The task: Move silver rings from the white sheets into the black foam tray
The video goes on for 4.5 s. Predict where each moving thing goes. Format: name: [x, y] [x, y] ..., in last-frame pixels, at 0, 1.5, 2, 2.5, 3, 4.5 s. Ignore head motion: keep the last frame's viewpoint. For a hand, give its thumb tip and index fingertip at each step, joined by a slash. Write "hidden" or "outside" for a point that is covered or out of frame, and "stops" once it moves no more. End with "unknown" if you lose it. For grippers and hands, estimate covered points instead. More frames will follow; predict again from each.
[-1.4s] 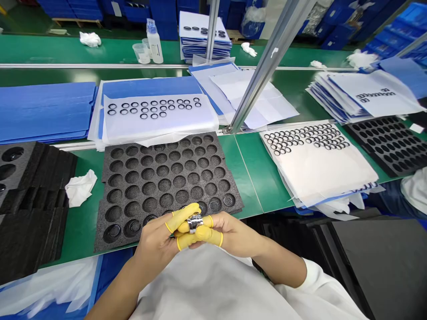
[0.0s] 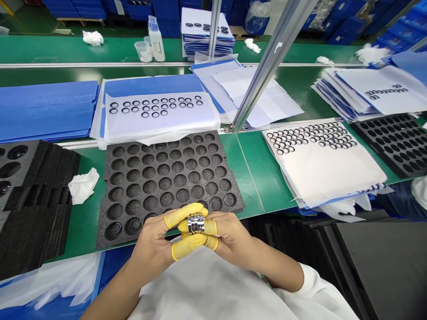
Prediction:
stack of silver rings: [195, 224] [209, 216] [208, 211] [205, 216] [202, 226] [207, 233]
left hand: [200, 237]/[201, 208] [210, 230]/[208, 206] [207, 221]/[203, 192] [203, 224]/[198, 195] [209, 232]/[206, 207] [210, 235]/[214, 216]
right hand: [195, 248]/[188, 244] [219, 216]/[205, 214] [213, 216]/[200, 215] [208, 224]/[199, 223] [220, 207]/[208, 210] [217, 202]/[202, 203]

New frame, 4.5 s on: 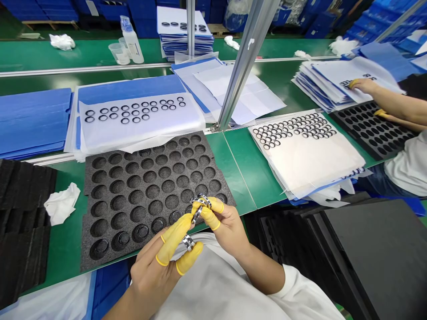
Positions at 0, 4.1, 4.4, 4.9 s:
stack of silver rings: [189, 242] [197, 209] [190, 214] [182, 230]
left hand: [195, 241]/[193, 223] [199, 212]/[197, 194] [192, 220]/[189, 196] [187, 238]/[183, 206]
right hand: [199, 207]/[186, 208] [234, 167]/[227, 172] [193, 224]/[187, 221] [178, 240]/[173, 242]

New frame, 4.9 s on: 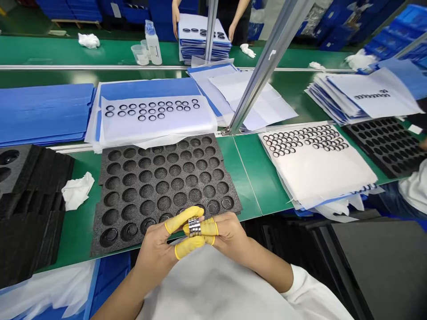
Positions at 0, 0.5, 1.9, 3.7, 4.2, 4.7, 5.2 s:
stack of silver rings: [194, 228] [195, 231] [198, 229] hidden hidden hidden [202, 215]
small bunch of silver rings: hidden hidden hidden [305, 156] [310, 156] [224, 198] hidden
left hand: [198, 235]/[196, 205] [196, 241]/[201, 216] [195, 236]/[201, 214] unknown
right hand: [192, 236]/[185, 238] [190, 240]/[190, 257] [200, 235]/[193, 255] [298, 162]/[304, 159] [301, 155]/[305, 155] [227, 199]/[213, 205] [202, 225]/[191, 233]

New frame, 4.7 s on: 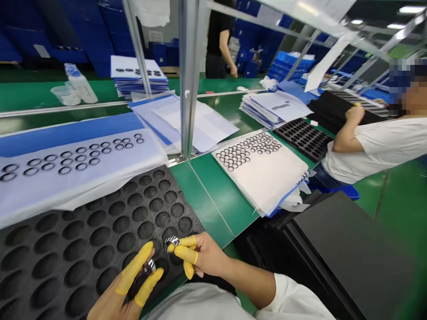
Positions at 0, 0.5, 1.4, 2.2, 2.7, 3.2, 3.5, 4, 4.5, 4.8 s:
stack of silver rings: hidden [127, 298] [117, 313] outside outside outside outside outside outside outside
right hand: [172, 246]/[164, 254] outside outside outside outside outside outside outside outside outside

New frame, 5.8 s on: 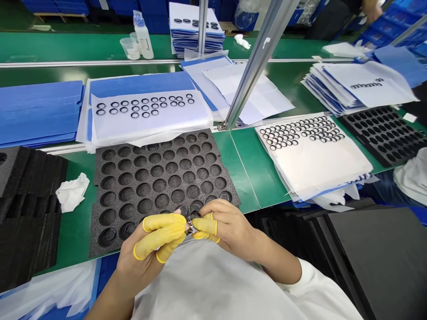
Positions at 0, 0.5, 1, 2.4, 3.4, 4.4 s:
silver ring: hidden hidden hidden [178, 209] [108, 219] [110, 214]
silver ring: hidden hidden hidden [195, 206] [227, 192] [219, 180]
left hand: [174, 234]/[177, 229] [177, 247]/[190, 243] [177, 238]/[177, 224] [173, 214]/[177, 217] [106, 228]/[110, 222] [182, 218]/[185, 214]
right hand: [199, 229]/[188, 224] [193, 238]/[191, 234] [202, 239]/[190, 233] [201, 206]/[198, 214] [228, 193]/[227, 192] [193, 205]/[188, 218]

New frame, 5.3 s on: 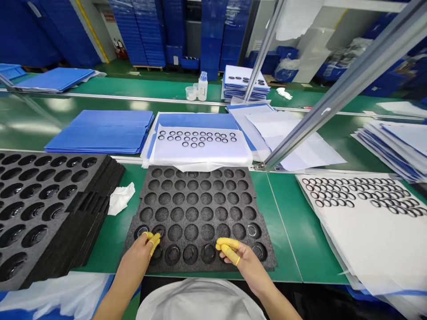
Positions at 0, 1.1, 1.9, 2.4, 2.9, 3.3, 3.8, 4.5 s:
bunch of silver rings: hidden [196, 147] [205, 143] [166, 135] [169, 136] [172, 137] [220, 232] [226, 259]
left hand: [152, 241]/[154, 247] [195, 149]/[194, 144] [207, 151]/[206, 145] [170, 141]/[167, 135] unknown
right hand: [219, 243]/[216, 241] [234, 201]/[231, 203] [235, 209]/[229, 207] [234, 210]/[228, 203] [235, 207]/[228, 202] [232, 206]/[227, 203] [227, 237]/[219, 230] [223, 265]/[227, 262]

